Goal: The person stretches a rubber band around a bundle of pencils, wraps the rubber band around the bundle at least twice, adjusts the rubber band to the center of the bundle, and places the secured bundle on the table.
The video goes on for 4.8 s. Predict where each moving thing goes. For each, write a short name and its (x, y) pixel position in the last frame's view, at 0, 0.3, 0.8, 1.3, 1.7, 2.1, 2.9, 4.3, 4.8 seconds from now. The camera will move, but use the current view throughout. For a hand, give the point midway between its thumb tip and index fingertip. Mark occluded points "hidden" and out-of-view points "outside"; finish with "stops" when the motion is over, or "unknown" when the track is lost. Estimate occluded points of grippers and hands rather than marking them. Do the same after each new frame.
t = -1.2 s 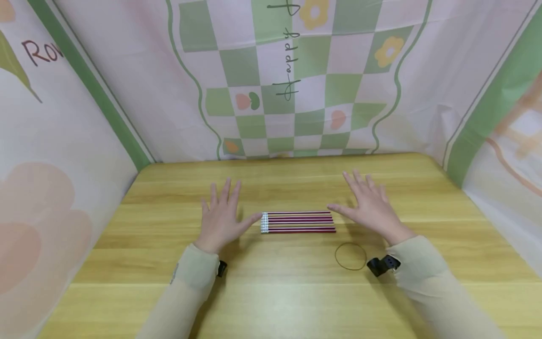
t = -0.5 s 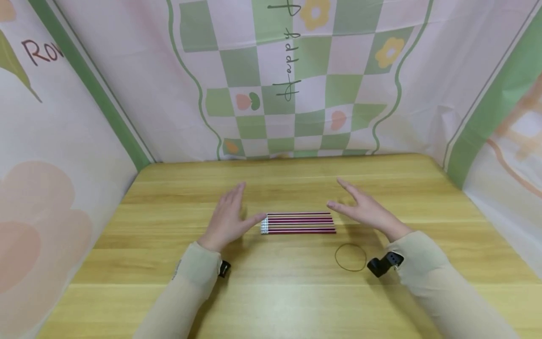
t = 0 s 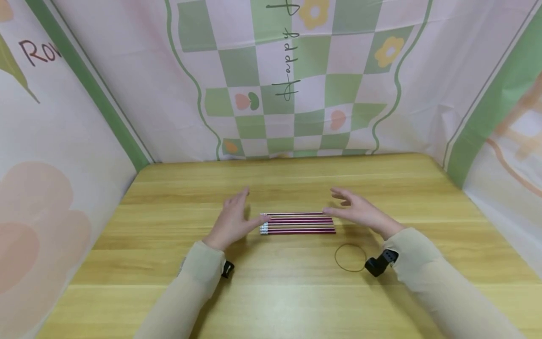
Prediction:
left hand: (269, 201) (273, 204) (280, 213) (283, 222) (281, 224) (281, 223) (282, 225) (282, 231) (281, 234)
right hand: (339, 198) (335, 204) (329, 213) (328, 222) (330, 224) (329, 224) (329, 225) (329, 226) (330, 229)

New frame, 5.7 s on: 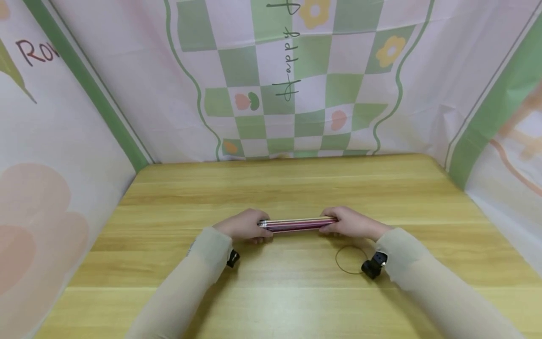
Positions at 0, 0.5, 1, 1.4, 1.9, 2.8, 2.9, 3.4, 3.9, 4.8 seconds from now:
bundle of red striped pencils: (298, 225) (299, 217) (301, 210) (301, 214) (302, 214) (299, 218) (299, 219) (299, 218) (299, 219) (293, 213)
tan rubber band: (351, 259) (351, 259) (351, 259) (351, 259) (351, 259) (351, 259) (351, 259) (351, 259) (346, 253) (342, 216)
left hand: (281, 235) (283, 219) (287, 212) (292, 212) (296, 213) (294, 217) (294, 217) (294, 217) (294, 217) (287, 212)
right hand: (331, 229) (332, 216) (335, 207) (334, 210) (329, 212) (351, 226) (352, 231) (352, 247) (353, 235) (347, 208)

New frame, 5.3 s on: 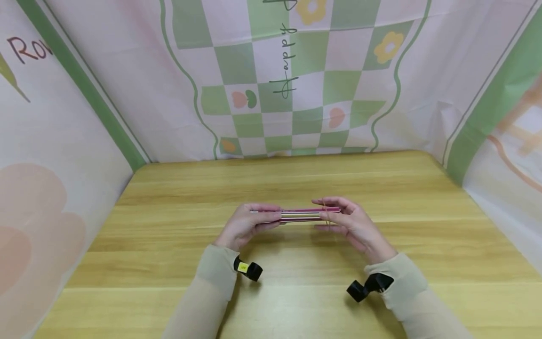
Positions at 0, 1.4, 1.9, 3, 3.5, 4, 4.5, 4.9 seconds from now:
bundle of red striped pencils: (296, 216) (309, 219) (305, 208) (297, 207) (298, 215) (303, 220) (306, 221) (303, 210)
tan rubber band: (327, 214) (333, 218) (327, 205) (327, 201) (332, 209) (330, 217) (333, 222) (329, 205)
right hand: (331, 209) (336, 203) (341, 197) (342, 196) (336, 197) (332, 204) (336, 206) (337, 199)

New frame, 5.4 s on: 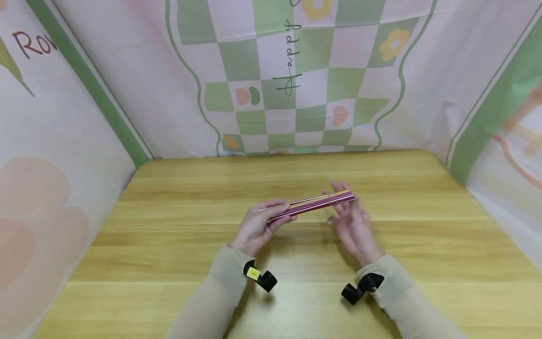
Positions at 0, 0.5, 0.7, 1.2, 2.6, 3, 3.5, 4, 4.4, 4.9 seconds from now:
bundle of red striped pencils: (307, 204) (305, 205) (302, 205) (298, 207) (297, 207) (301, 211) (299, 210) (305, 218) stops
tan rubber band: (334, 198) (338, 196) (334, 197) (328, 204) (327, 205) (327, 210) (320, 209) (321, 217) stops
left hand: (298, 206) (293, 205) (290, 204) (287, 203) (289, 203) (294, 207) (291, 207) (301, 213) stops
right hand: (358, 188) (356, 192) (350, 195) (338, 203) (340, 204) (336, 209) (337, 210) (328, 218) stops

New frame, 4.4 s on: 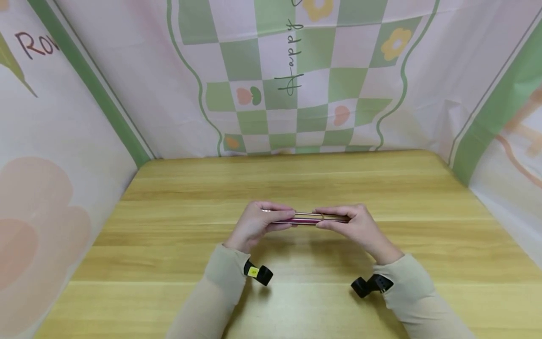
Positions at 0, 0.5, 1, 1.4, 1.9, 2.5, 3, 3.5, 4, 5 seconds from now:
tan rubber band: (323, 218) (322, 217) (318, 220) (318, 220) (315, 220) (309, 219) (303, 216) (305, 209) (306, 210) (300, 218)
left hand: (304, 212) (303, 211) (306, 214) (306, 213) (309, 214) (306, 212) (294, 205) (284, 207) (284, 207) (281, 215)
right hand: (329, 217) (332, 219) (320, 222) (324, 222) (317, 223) (323, 221) (332, 215) (342, 206) (341, 207) (340, 215)

